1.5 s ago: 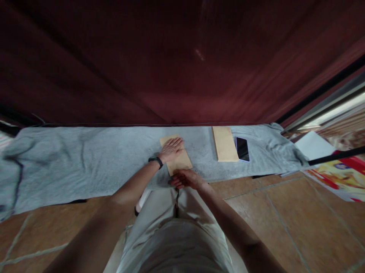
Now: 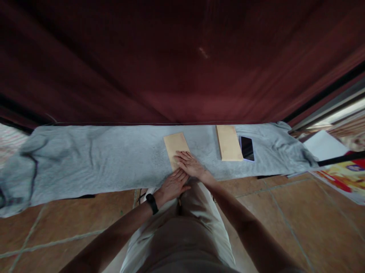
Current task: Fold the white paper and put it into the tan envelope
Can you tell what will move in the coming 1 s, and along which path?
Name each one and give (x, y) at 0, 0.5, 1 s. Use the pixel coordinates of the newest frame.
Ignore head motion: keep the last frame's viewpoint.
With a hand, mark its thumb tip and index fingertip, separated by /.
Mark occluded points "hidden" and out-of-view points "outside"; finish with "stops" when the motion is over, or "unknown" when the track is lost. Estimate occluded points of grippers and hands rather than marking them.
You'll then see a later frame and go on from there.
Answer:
right hand: (179, 164)/(175, 158) (179, 145)/(179, 138) (192, 162)/(190, 155)

